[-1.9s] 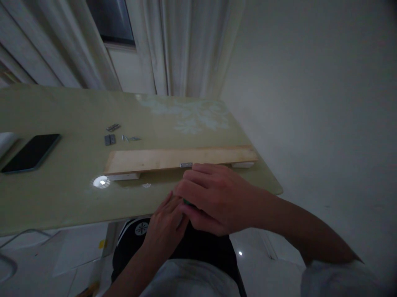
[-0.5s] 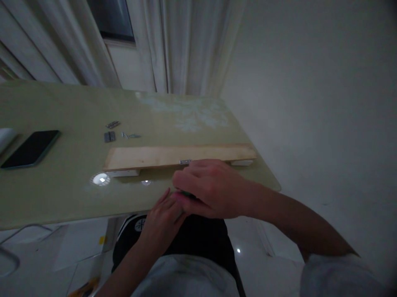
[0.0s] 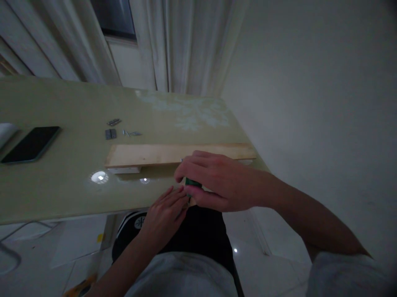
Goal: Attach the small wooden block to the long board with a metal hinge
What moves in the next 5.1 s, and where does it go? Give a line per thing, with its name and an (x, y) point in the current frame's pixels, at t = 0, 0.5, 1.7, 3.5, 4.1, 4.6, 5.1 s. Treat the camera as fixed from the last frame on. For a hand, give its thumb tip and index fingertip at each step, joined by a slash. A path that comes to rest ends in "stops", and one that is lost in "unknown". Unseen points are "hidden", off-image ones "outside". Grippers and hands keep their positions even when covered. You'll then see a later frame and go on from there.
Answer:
green-handled screwdriver: (192, 184) (195, 184) (193, 195) hidden (198, 180) (195, 181) (196, 184)
right hand: (183, 190)/(181, 185) (183, 188)/(190, 180) (190, 200)/(188, 193) (186, 216)/(177, 203) (182, 176)/(199, 169) (182, 184)/(192, 177) (179, 189)/(188, 181)

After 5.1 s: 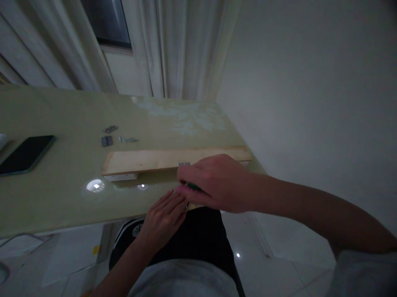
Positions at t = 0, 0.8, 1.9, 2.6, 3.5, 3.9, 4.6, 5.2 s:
green-handled screwdriver: (193, 187) (193, 182) (191, 198) (197, 178) (196, 184) (194, 184) (194, 194) (198, 180)
left hand: (183, 209)/(189, 207) (183, 208)/(190, 202) (187, 204)/(192, 203) (188, 204)/(192, 196) (189, 205)/(192, 198) (187, 203)/(191, 199) (186, 203)/(189, 208) (188, 205)/(192, 203)
right hand: (176, 193)/(185, 184) (177, 177)/(194, 165) (183, 204)/(181, 195) (183, 180)/(196, 172) (182, 177)/(194, 167) (181, 181)/(193, 170) (190, 205)/(179, 190) (185, 193)/(192, 174)

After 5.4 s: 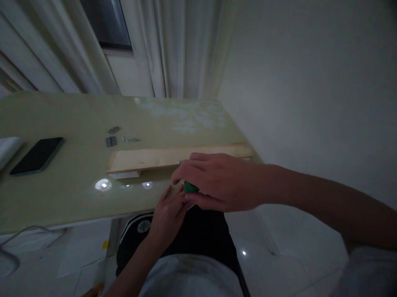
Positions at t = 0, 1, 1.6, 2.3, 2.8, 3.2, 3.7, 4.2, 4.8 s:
green-handled screwdriver: (190, 188) (189, 181) (188, 181) (191, 180) (190, 179) (189, 175) (187, 175) (188, 164) (184, 177)
left hand: (187, 200)/(191, 203) (188, 198)/(190, 199) (189, 196)/(191, 197) (190, 196)/(190, 198) (190, 195)/(188, 198) (189, 196)/(190, 198) (190, 195)/(188, 199) (190, 195)/(190, 191) (192, 195)/(190, 195)
right hand: (185, 198)/(177, 187) (175, 173)/(181, 164) (176, 180)/(177, 172) (184, 175)/(178, 168) (180, 163)/(187, 158) (178, 168)/(178, 157) (177, 171)/(173, 159) (175, 161)/(179, 146) (181, 159)/(176, 153)

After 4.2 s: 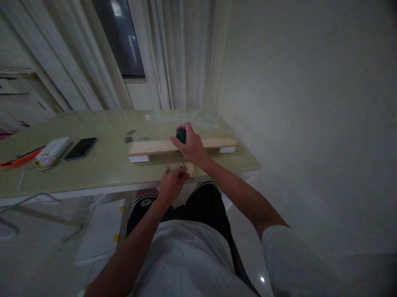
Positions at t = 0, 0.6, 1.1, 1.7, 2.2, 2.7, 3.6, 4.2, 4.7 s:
green-handled screwdriver: (182, 140) (179, 147) (179, 145) (180, 145) (186, 144) (197, 169) (198, 173) stops
right hand: (173, 136)/(175, 129) (175, 132)/(174, 132) (182, 132)/(176, 135) (181, 134)/(174, 138) (190, 131)/(182, 134) (192, 175)/(191, 169) (192, 178)/(192, 175) stops

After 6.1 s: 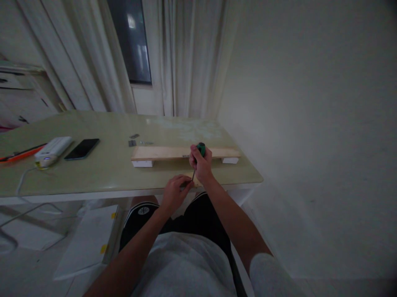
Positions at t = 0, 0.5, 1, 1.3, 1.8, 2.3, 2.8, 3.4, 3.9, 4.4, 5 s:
right hand: (193, 144)/(196, 154) (191, 143)/(194, 153) (197, 146)/(193, 147) (195, 147)/(191, 148) (193, 148)/(189, 147) (196, 147)/(191, 149) (195, 147)/(194, 147) (197, 145)/(194, 145) (199, 144)/(190, 146) (196, 145)/(195, 145) (204, 143)/(192, 149)

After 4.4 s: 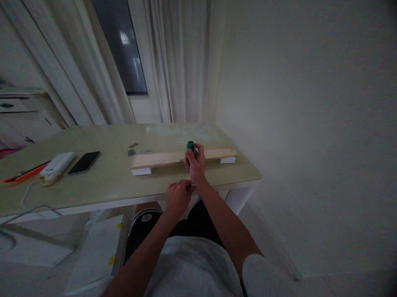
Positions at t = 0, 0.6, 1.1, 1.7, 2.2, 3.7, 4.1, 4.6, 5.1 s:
green-handled screwdriver: (190, 153) (189, 156) (191, 154) (190, 156) (196, 155) (211, 233) (212, 239) (196, 216) (236, 214)
small wooden block: (193, 187) (193, 187) (193, 187) (194, 187) (195, 185) (195, 194) (195, 197) (186, 193) (181, 187)
left hand: (191, 186)/(192, 187) (190, 186)/(191, 186) (191, 186)/(192, 187) (191, 185)/(191, 187) (192, 183)/(190, 185) (174, 173)/(175, 172) (174, 171)/(174, 170) (186, 196)/(190, 196) (185, 194)/(183, 190)
right hand: (190, 148)/(190, 148) (198, 145)/(187, 152) (186, 149)/(189, 148) (196, 145)/(186, 152) (197, 142)/(194, 146) (208, 213)/(201, 218) (207, 218)/(201, 224) (195, 207)/(190, 206) (232, 224)/(226, 203)

